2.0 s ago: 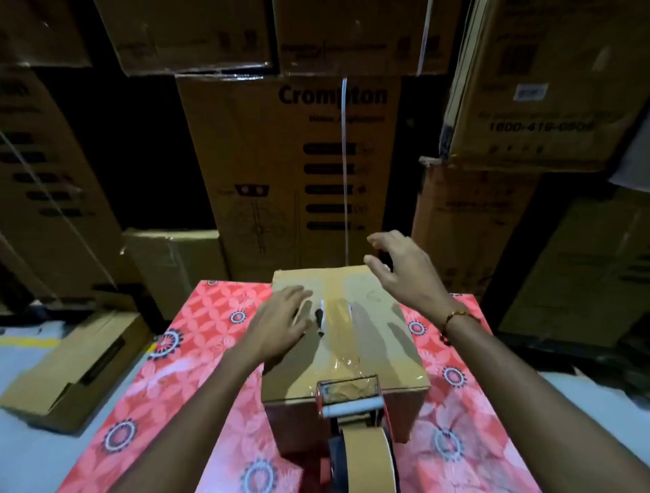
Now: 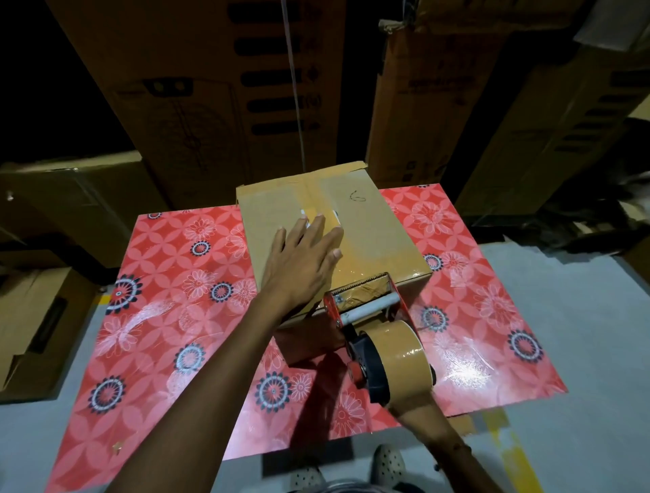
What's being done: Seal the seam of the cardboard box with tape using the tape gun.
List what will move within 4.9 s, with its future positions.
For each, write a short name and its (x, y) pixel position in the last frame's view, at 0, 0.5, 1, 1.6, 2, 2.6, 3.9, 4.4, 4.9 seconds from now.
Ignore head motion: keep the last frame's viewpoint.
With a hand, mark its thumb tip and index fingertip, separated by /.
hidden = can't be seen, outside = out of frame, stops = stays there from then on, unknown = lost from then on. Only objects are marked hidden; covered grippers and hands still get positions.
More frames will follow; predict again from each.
red and black tape gun with brown tape: hidden hidden hidden hidden hidden (403, 360) (407, 359) (413, 364) (420, 370)

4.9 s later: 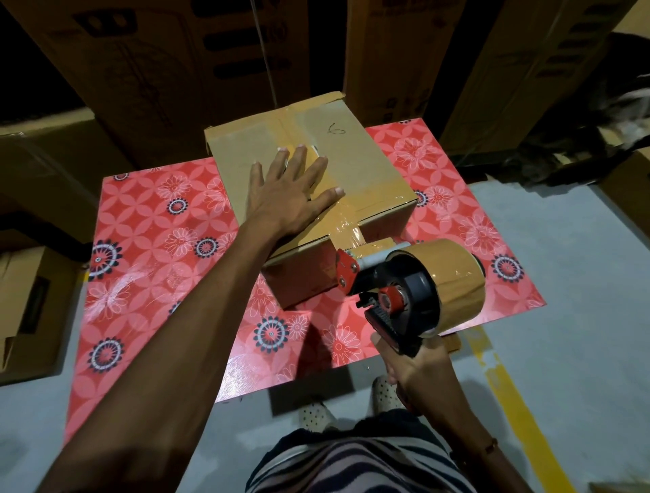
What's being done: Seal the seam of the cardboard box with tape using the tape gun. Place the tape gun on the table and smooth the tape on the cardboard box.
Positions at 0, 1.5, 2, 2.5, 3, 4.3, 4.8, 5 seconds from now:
red and black tape gun with brown tape: (409, 293) (395, 266) (378, 277) (362, 363) (389, 305) (442, 252) (451, 244) (454, 240)
left hand: (338, 189)/(323, 155) (339, 188)/(324, 154) (338, 189)/(322, 153) (337, 187)/(323, 154) (326, 180)/(316, 164) (399, 254)/(400, 258) (435, 228)/(427, 245) (444, 221)/(411, 247)
right hand: (376, 338)/(390, 357) (390, 317)/(407, 331) (384, 331)/(414, 346) (388, 405)/(406, 393) (391, 355)/(405, 357) (453, 283)/(465, 298) (466, 279)/(473, 284) (475, 268)/(480, 273)

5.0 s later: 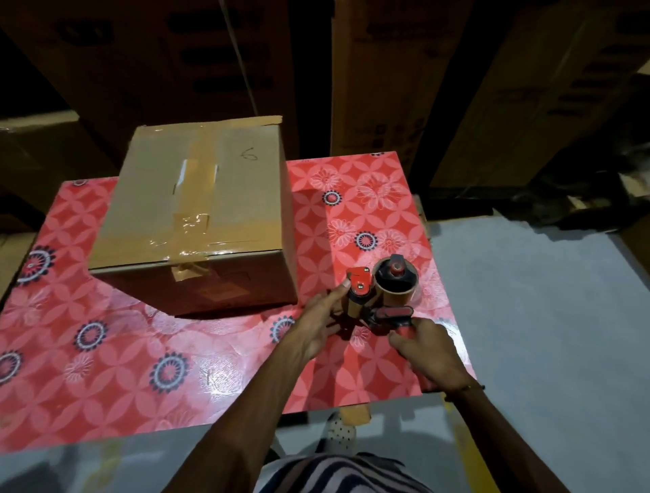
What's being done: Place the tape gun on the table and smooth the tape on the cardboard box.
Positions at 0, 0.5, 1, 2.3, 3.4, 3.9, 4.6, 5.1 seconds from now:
red and black tape gun with brown tape: (381, 298) (377, 288) (378, 288) (373, 283) stops
left hand: (356, 281)/(340, 296) (350, 277)/(324, 274) (328, 299)/(312, 292) (186, 266)/(181, 239) (206, 255)/(202, 218) (221, 277)/(205, 223) (206, 280)/(208, 273) (212, 281)/(209, 266)
right hand: (392, 336)/(400, 342) (389, 322)/(393, 323) (381, 321)/(404, 324) (219, 255)/(217, 230) (220, 236)/(215, 215) (222, 242)/(220, 214) (222, 254)/(214, 224) (216, 271)/(213, 221)

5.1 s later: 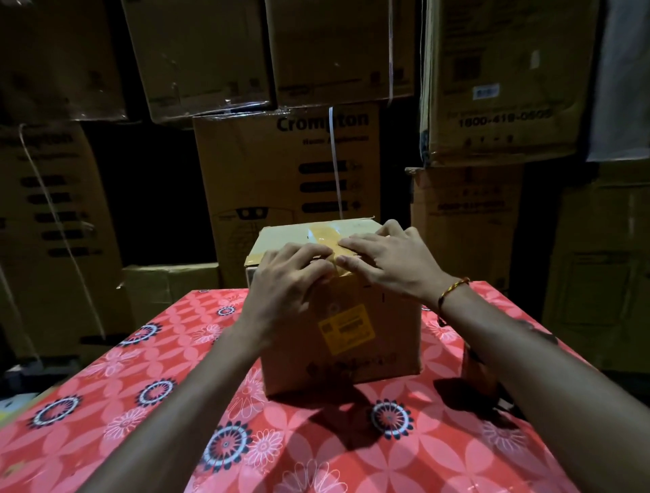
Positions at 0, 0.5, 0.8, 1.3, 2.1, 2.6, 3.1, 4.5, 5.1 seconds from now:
left hand: (329, 281)/(328, 270) (325, 280)/(327, 270) (324, 283)/(326, 271) (294, 271)/(284, 252) (294, 266)/(285, 255) (339, 265)/(296, 253) (316, 271)/(301, 234) (323, 295)/(306, 237) (284, 280)/(241, 245)
right hand: (341, 255)/(337, 240) (339, 273)/(336, 240) (341, 261)/(336, 241) (328, 253)/(343, 248) (323, 270)/(349, 252) (343, 270)/(339, 238) (358, 272)/(332, 240) (340, 276)/(342, 259) (387, 247)/(398, 232)

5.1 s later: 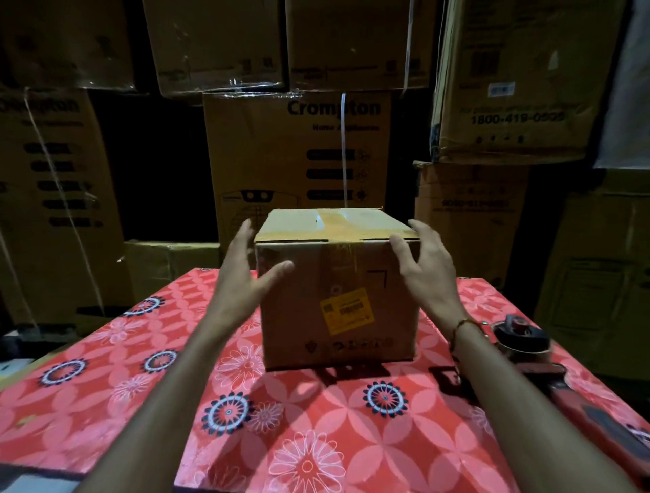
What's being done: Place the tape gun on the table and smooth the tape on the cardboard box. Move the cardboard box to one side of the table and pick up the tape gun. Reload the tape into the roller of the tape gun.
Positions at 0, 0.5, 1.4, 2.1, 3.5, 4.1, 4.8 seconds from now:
small brown cardboard box: (338, 288) (333, 290) (152, 308) (154, 302) stops
red and black tape gun with brown tape: (526, 358) (526, 358) (526, 358) (526, 358) (463, 345) (364, 351) (369, 357)
left hand: (295, 260)/(254, 224) (285, 338)/(265, 320) (81, 335)/(64, 340) (154, 374)/(157, 376) (414, 360)/(397, 338) (345, 352)/(346, 322) (360, 321)/(351, 289)
right hand: (395, 236)/(407, 222) (383, 319)/(401, 295) (227, 359)/(242, 310) (268, 379)/(269, 378) (493, 382)/(502, 373) (358, 382)/(363, 398) (400, 313)/(391, 299)

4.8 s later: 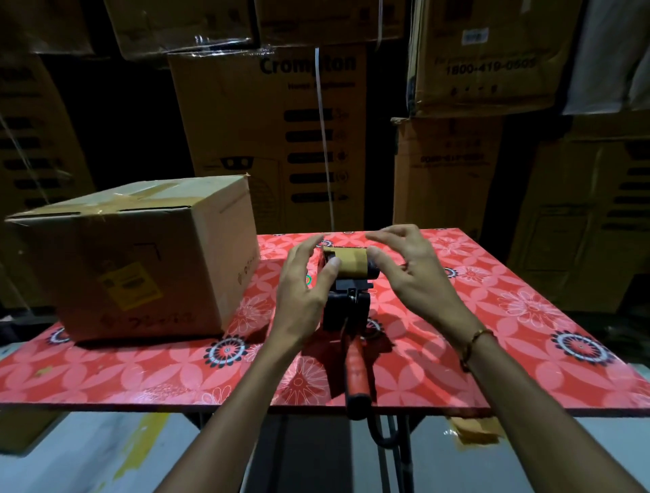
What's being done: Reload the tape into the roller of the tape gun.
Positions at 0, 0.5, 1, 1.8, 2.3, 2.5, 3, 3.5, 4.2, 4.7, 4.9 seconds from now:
left hand: (335, 258)/(326, 233) (341, 253)/(342, 245) (339, 252)/(343, 254) (349, 273)/(342, 241) (345, 276)/(337, 240) (344, 275)/(337, 241) (334, 251)/(340, 249) (337, 243)/(339, 250) (339, 241)/(341, 249) (338, 244)/(343, 233) (341, 243)/(346, 236)
right hand: (370, 249)/(363, 240) (361, 256)/(351, 246) (368, 252)/(365, 252) (365, 243)/(361, 241) (363, 230)/(362, 232) (362, 226)/(361, 227) (365, 229)/(368, 233) (366, 227)/(369, 235) (375, 250)/(372, 248) (376, 244)/(368, 241) (376, 242)/(372, 242)

